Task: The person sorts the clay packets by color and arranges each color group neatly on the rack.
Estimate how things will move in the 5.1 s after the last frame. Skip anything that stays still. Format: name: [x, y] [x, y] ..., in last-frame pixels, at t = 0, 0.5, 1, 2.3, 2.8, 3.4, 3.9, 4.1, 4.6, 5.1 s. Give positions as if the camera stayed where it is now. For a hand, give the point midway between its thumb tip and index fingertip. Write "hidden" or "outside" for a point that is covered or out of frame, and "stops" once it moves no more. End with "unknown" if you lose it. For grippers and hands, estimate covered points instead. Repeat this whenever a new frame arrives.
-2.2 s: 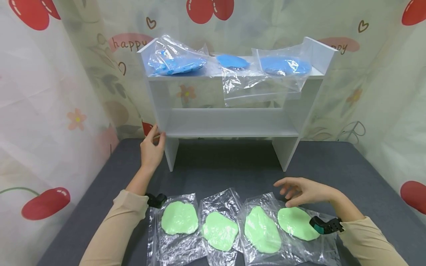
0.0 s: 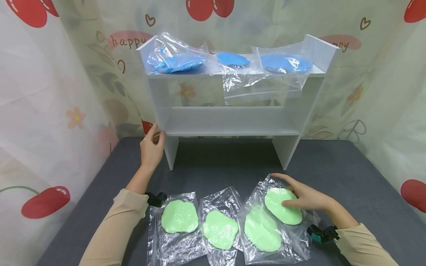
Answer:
green clay packet in clear bag: [284, 206] [273, 195] [263, 186] [240, 162] [227, 145] [217, 130] [213, 122] [209, 121] [199, 121] [194, 120]
right hand: [274, 186] [271, 184] [267, 177] [251, 157] [239, 143] [228, 130] [223, 124] [219, 122] [207, 124] [202, 125]

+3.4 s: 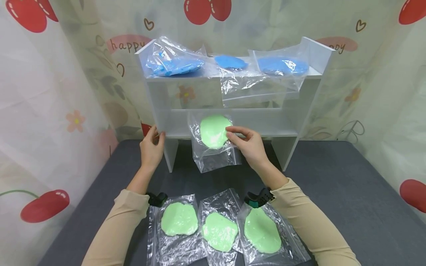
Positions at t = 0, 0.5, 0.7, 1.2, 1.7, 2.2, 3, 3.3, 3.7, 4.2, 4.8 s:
green clay packet in clear bag: [216, 132] [211, 124] [208, 123] [197, 123] [193, 123] [189, 124] stops
right hand: [227, 132] [221, 126] [217, 124] [206, 126] [201, 127] [197, 128] [211, 133] [214, 143] [224, 165] [238, 183] [248, 197]

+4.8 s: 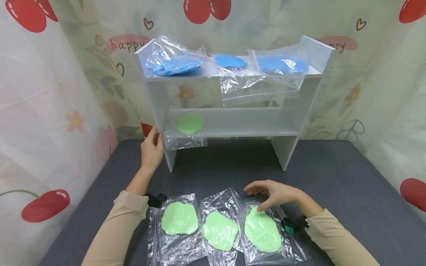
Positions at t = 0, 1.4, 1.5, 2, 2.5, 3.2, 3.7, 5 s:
green clay packet in clear bag: [262, 231] [257, 225] [256, 222] [252, 211] [249, 197] [247, 182] [242, 172] [241, 143]
right hand: [248, 196] [251, 203] [251, 202] [251, 189] [252, 181] [254, 169] [255, 164] [257, 141]

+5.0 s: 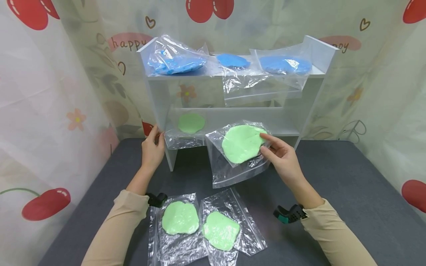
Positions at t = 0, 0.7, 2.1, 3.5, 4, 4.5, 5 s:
green clay packet in clear bag: [243, 143] [241, 126] [227, 121] [220, 122] stops
right hand: [259, 141] [256, 128] [237, 121] [232, 123] [239, 132] [240, 150] [237, 166]

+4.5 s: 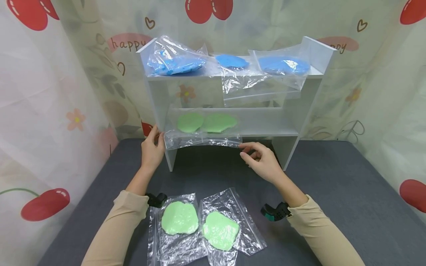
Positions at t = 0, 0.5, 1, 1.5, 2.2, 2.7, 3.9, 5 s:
green clay packet in clear bag: [220, 231] [220, 231] [220, 231] [220, 231] [220, 229] [220, 228] [225, 211] [229, 190]
right hand: [239, 150] [237, 166] [229, 185] [223, 201] [220, 210] [220, 212] [225, 199] [234, 185]

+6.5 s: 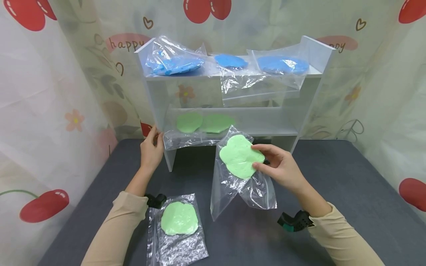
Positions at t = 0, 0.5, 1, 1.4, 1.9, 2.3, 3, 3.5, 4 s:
green clay packet in clear bag: [241, 157] [250, 144] [256, 135] [260, 128] [261, 122] [262, 120] [255, 120] [250, 121] [248, 121]
right hand: [251, 156] [260, 145] [264, 137] [267, 131] [268, 124] [268, 121] [258, 122] [252, 122] [250, 122]

